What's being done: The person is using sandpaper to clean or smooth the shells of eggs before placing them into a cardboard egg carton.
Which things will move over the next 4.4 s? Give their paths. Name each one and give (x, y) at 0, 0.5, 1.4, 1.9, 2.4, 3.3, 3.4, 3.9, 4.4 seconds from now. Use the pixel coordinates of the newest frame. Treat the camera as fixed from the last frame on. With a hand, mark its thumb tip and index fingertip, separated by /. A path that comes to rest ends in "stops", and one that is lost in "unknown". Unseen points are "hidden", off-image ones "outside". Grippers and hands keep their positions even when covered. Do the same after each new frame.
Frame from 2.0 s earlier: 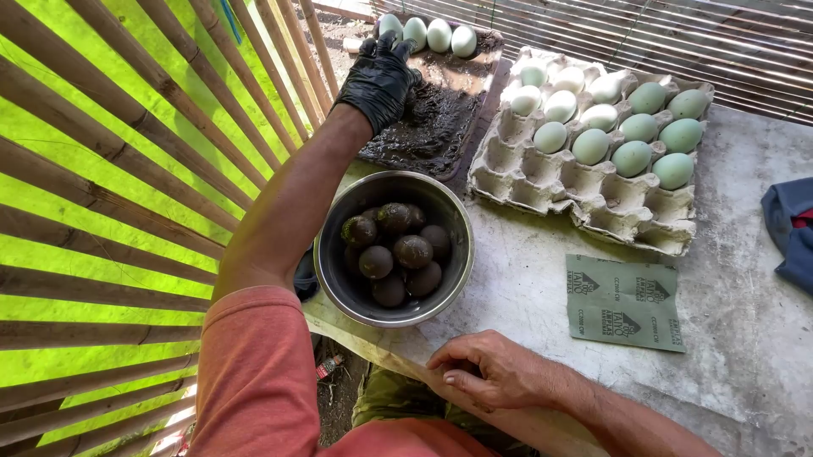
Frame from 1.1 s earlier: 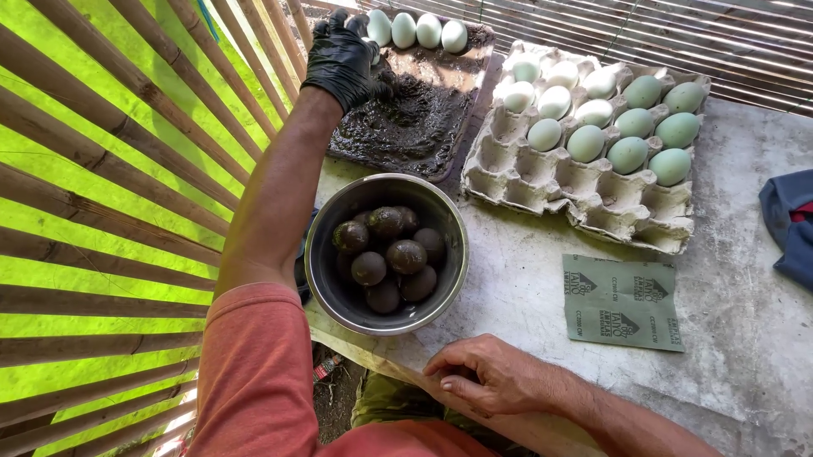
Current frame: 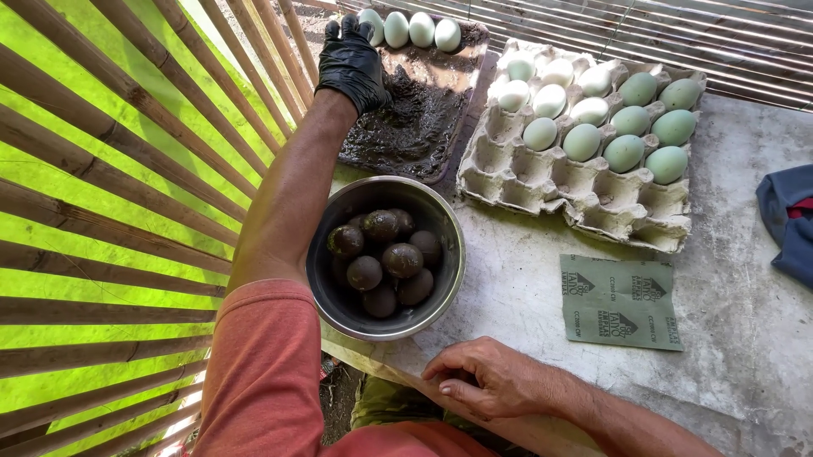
mud-coated egg: hidden (378, 90) (418, 193) (431, 210) (423, 219) stops
left hand: (394, 101)/(372, 42) (391, 94)/(361, 46) (418, 206)/(406, 188) (442, 227)/(430, 199) (435, 235)/(407, 204) (419, 101)/(422, 92) (418, 97)/(420, 88) (419, 91)/(420, 83) (416, 81)/(415, 72)

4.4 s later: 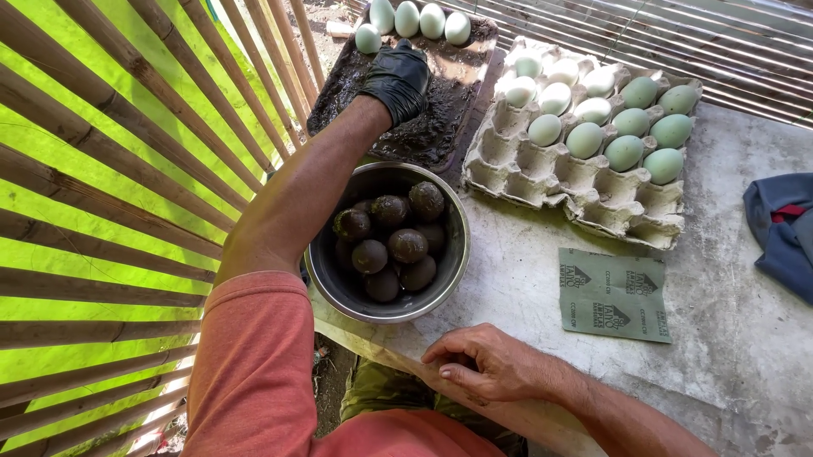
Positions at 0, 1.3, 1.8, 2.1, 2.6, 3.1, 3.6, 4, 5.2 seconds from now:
duck egg: (367, 38) (367, 38) (367, 38) (367, 38) (370, 40) (382, 52) (388, 63) (388, 76) (411, 113)
left hand: (422, 71)/(421, 62) (300, 31)/(295, 28) (319, 52)/(314, 31) (346, 50)/(351, 19) (361, 48)/(369, 24) (385, 31)/(381, 36) (398, 45)/(398, 39) (390, 74)/(397, 33) (410, 75)/(411, 68)

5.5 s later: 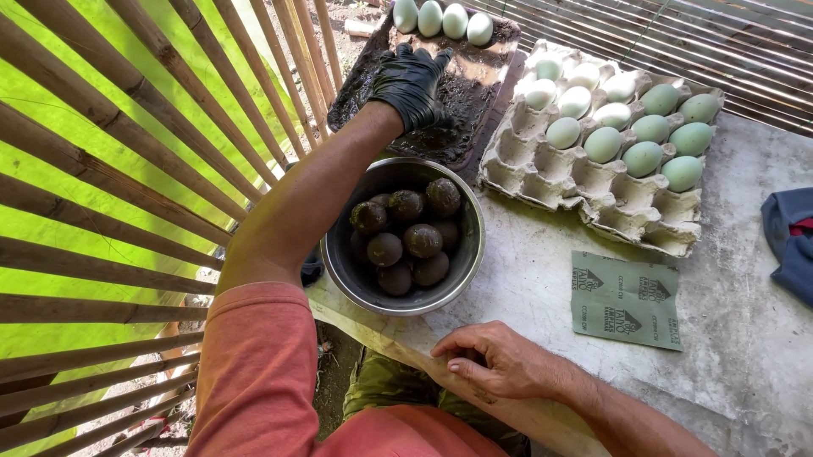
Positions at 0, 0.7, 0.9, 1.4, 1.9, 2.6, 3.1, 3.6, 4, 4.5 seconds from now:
duck egg: (428, 110) (418, 99) (418, 99) (405, 73) (409, 62) (404, 67) (404, 71) (415, 109) (418, 249) (428, 276)
left hand: (453, 110)/(446, 53) (415, 13)/(399, 5) (424, 37)/(411, 23) (402, 32)/outside (388, 29)/outside (399, 46)/(406, 27) (411, 60)/(400, 50) (415, 130)/(410, 104) (432, 277)/(418, 233) (441, 294)/(431, 258)

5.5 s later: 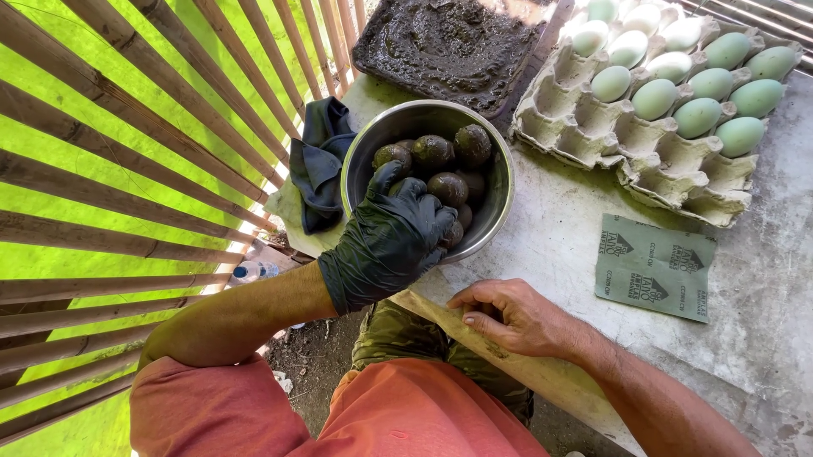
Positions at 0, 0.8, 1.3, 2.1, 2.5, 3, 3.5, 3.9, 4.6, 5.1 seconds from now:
duck egg: outside outside outside outside (502, 4) (480, 16) (475, 21) (464, 25) (467, 42) (463, 48)
left hand: (458, 260)/(453, 228) (453, 35)/(434, 18) outside outside outside outside outside outside (458, 49)/(455, 46) (480, 32)/(486, 1)

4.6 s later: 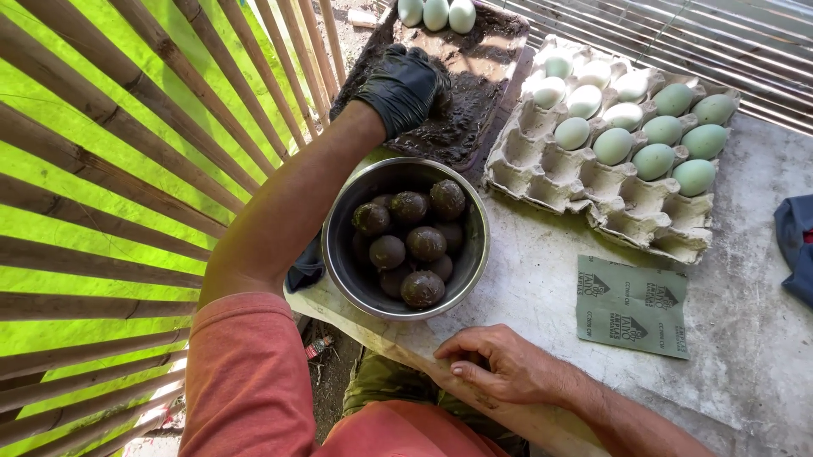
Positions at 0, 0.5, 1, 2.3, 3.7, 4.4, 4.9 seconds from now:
duck egg: (438, 96) (435, 101) (416, 90) (402, 79) (408, 65) (412, 50) (426, 65)
left hand: (431, 103)/(427, 101) (450, 88)/(454, 59) (409, 77)/(432, 44) (388, 77)/(410, 68) (388, 25)/(384, 25) (415, 32)/(409, 22) (422, 28)/(409, 7)

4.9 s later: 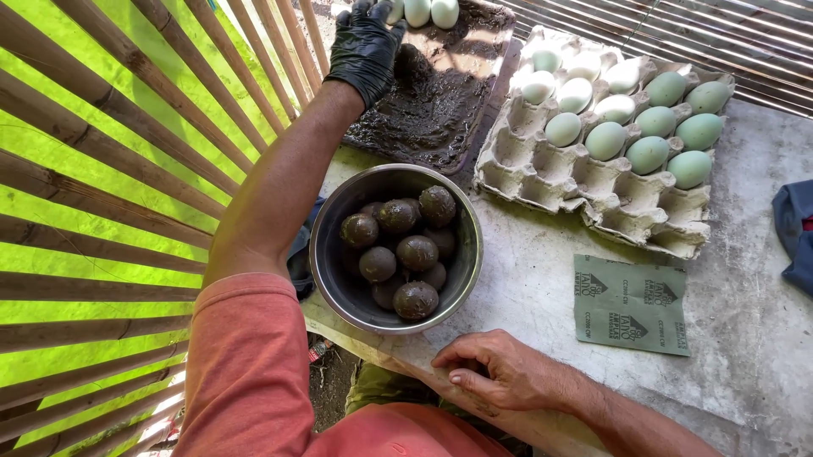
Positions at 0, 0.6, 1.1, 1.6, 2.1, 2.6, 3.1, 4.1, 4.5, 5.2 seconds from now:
duck egg: (409, 65) (410, 84) (409, 98) (419, 108) (420, 110) (420, 112) (415, 113) (395, 74) (410, 145) (364, 240)
left hand: (403, 25)/(389, 4) (400, 44)/(398, 25) (405, 87)/(404, 74) (434, 61)/(396, 82) (437, 116)/(403, 99) (437, 114)/(406, 101) (428, 115)/(397, 106) (400, 82)/(392, 88) (398, 157)/(406, 136) (364, 259)/(367, 219)

